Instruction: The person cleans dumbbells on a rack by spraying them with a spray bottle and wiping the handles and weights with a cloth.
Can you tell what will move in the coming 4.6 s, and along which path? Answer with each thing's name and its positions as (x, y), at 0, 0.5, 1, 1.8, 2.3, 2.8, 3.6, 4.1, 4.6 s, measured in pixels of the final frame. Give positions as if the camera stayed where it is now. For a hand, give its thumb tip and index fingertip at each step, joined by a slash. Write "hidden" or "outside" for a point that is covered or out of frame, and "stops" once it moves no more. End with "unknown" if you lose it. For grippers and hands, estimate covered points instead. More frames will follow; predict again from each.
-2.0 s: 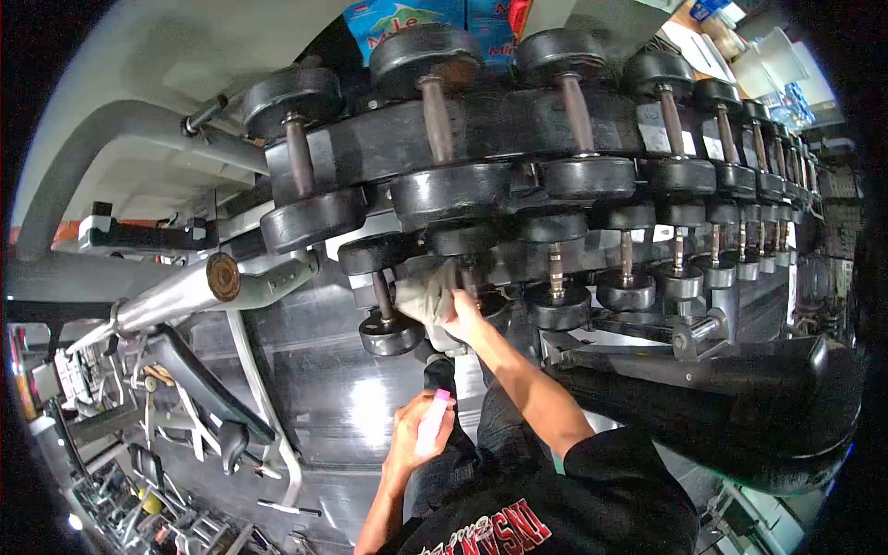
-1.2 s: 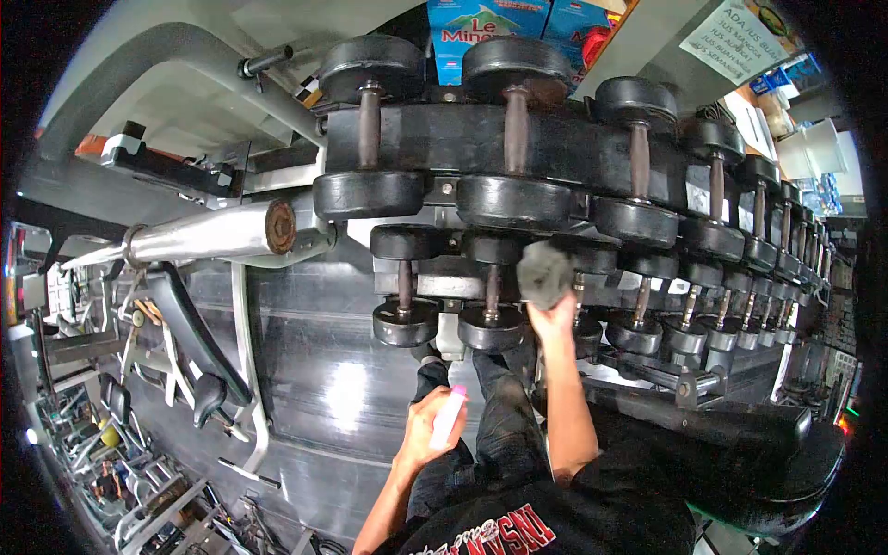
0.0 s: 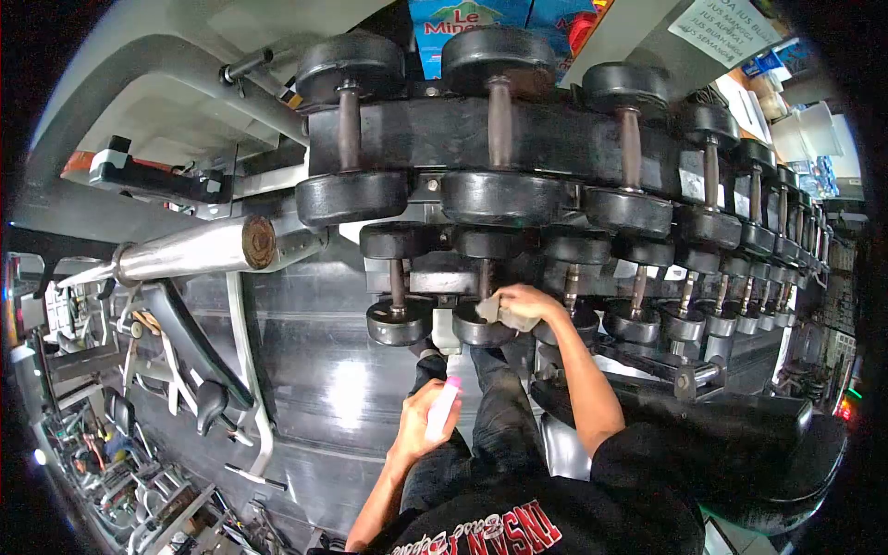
spray bottle with pink nozzle: (441, 411) (433, 408) (421, 405) (418, 408) (429, 411) (421, 413) (431, 414) (449, 420) (412, 460)
grey cleaning cloth: (508, 312) (453, 302) (520, 306) (457, 300) (496, 309) (502, 308) (456, 306) (499, 305) (485, 324)
left hand: (456, 400)/(457, 392) (447, 399)/(449, 389) (439, 395)/(440, 386) (436, 398)/(436, 392) (444, 401)/(446, 394) (436, 404)/(437, 397) (447, 408)/(448, 399) (468, 412)/(468, 404) (431, 450)/(431, 443)
right hand: (498, 299)/(489, 293) (444, 305)/(445, 295) (509, 305)/(513, 295) (448, 302)/(448, 298) (500, 308)/(503, 305) (506, 310)/(504, 303) (464, 310)/(460, 304) (510, 317)/(510, 305) (488, 342)/(480, 334)

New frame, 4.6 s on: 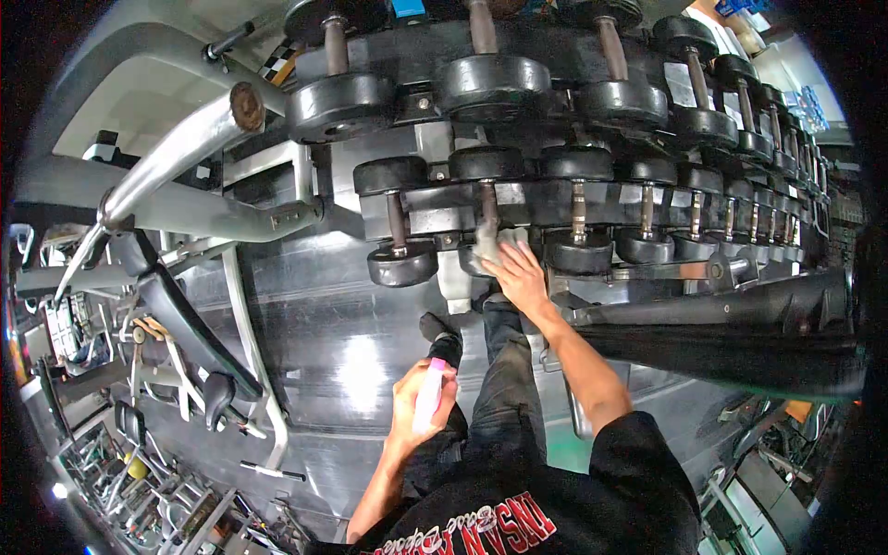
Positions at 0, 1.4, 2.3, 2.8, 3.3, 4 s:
spray bottle with pink nozzle: (429, 395) (440, 393) (451, 396) (419, 410) (420, 385) (442, 369)
grey cleaning cloth: (494, 247) (546, 248) (458, 252) (470, 259) hidden hidden
left hand: (450, 381)/(450, 371) (459, 378)/(458, 367) (468, 383)/(470, 371) (436, 398)/(437, 387) (438, 377)/(438, 368) (461, 357)/(461, 347)
right hand: (500, 267)/(490, 258) (536, 259)/(539, 243) (455, 279)/(452, 270) (498, 273)/(489, 266) (514, 259)/(508, 254) (505, 262)/(496, 256)

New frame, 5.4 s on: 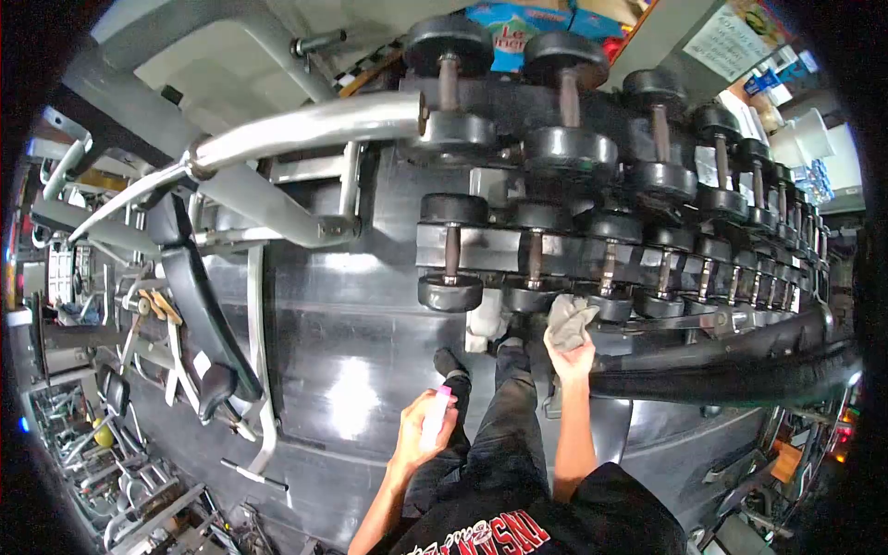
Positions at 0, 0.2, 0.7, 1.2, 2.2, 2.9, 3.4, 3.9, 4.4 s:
spray bottle with pink nozzle: (434, 419) (428, 420) (419, 443) (419, 453) (632, 168) (645, 76) (632, 88) (624, 93) (621, 87)
grey cleaning cloth: (570, 321) (588, 320) (618, 409) (599, 409) (697, 120) (636, 62) (697, 67) (626, 82) (672, 66)
left hand: (451, 410)/(451, 400) (447, 416)/(448, 407) (446, 443)/(447, 431) (449, 449)/(448, 438) (664, 175)/(654, 167) (667, 84)/(662, 77) (649, 91)/(645, 86) (644, 99)/(641, 91) (640, 89)/(638, 86)
right hand: (580, 321)/(573, 308) (619, 318)/(603, 297) (651, 404)/(642, 375) (638, 404)/(618, 377) (721, 122)/(703, 105) (639, 74)/(632, 70) (697, 77)/(698, 68) (618, 101)/(616, 93) (677, 89)/(672, 65)

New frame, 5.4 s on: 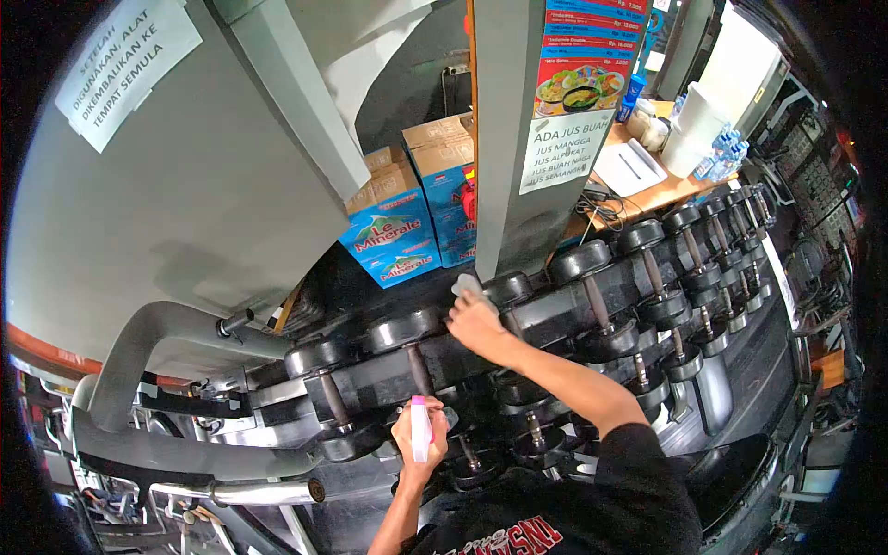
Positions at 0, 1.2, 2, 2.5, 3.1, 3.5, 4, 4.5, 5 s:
grey cleaning cloth: (470, 291) (534, 285) (517, 265) (468, 300) (476, 287) (519, 264) (487, 274) (489, 278) (492, 280)
right hand: (468, 322)/(465, 316) (534, 279)/(535, 270) (522, 262)/(524, 254) (463, 325)/(462, 318) (496, 304)/(481, 289) (515, 248)/(516, 242) (477, 270)/(478, 261) (475, 283)/(476, 277) (478, 283)/(482, 276)

